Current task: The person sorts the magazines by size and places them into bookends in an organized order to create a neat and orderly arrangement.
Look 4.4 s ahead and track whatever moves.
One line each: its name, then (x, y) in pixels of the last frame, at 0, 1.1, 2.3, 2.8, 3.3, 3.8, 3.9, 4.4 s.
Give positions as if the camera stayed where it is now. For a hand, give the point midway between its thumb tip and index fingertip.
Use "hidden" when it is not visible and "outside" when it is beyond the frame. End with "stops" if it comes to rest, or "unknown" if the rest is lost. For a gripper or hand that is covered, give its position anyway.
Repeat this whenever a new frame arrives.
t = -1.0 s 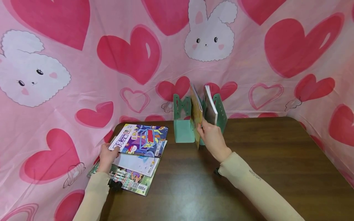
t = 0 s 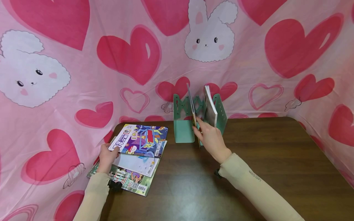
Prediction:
left hand: (111, 148) (111, 148) (112, 148) (112, 148) (112, 149) (115, 143) (116, 143) (121, 141)
right hand: (194, 124) (194, 129) (217, 132) (229, 120) (227, 116) stops

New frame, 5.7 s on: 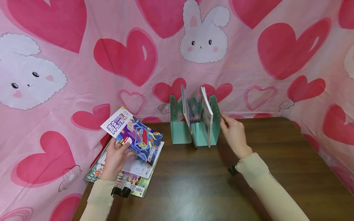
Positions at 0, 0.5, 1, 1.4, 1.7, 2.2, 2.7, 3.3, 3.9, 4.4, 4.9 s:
purple illustrated magazine: (133, 135) (135, 133) (138, 130) (137, 131) (135, 136) (141, 131) (155, 130) (170, 130) (184, 118) (188, 111) (194, 108)
left hand: (124, 138) (130, 136) (134, 137) (133, 137) (130, 135) (134, 139) (147, 148) (162, 150) (180, 130) (187, 119) (194, 121)

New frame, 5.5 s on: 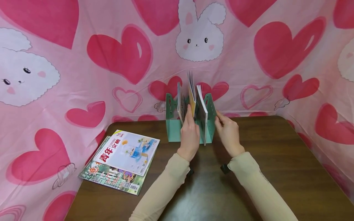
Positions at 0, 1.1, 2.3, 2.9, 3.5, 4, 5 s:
purple illustrated magazine: (192, 106) (191, 111) (185, 115) stops
left hand: (194, 114) (193, 121) (178, 131) (151, 136) (120, 146) (110, 156) (109, 156)

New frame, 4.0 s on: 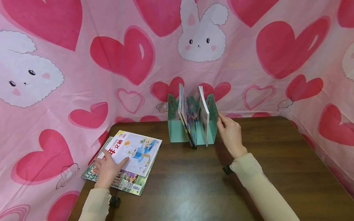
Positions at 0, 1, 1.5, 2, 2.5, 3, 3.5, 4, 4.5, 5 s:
white magazine with red title: (131, 152) (133, 153) (133, 152) (134, 152) (133, 152) (133, 151) (133, 150) (132, 143) (131, 137) (130, 133)
left hand: (113, 156) (111, 157) (112, 155) (111, 154) (107, 153) (114, 150) (112, 149) (113, 142) (115, 139) (117, 137)

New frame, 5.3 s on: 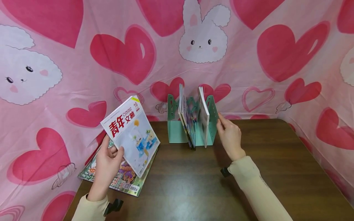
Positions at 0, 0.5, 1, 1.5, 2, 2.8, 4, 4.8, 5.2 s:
white magazine with red title: (131, 134) (138, 135) (147, 137) (161, 140) (170, 133) (184, 121) (190, 102) (196, 105) (196, 110)
left hand: (118, 138) (125, 142) (134, 148) (146, 152) (156, 143) (172, 129) (188, 110) (195, 114) (196, 119)

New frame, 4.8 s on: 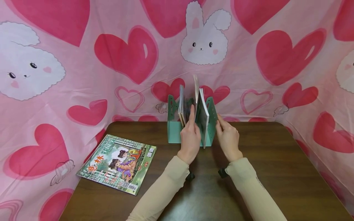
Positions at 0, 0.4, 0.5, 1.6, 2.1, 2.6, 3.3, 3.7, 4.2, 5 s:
white magazine with red title: (196, 106) (196, 111) (196, 112) (193, 113) (189, 115) (186, 116) stops
left hand: (195, 115) (196, 120) (196, 120) (197, 123) (193, 124) (187, 127) (164, 134) (146, 140) (127, 149) (105, 165)

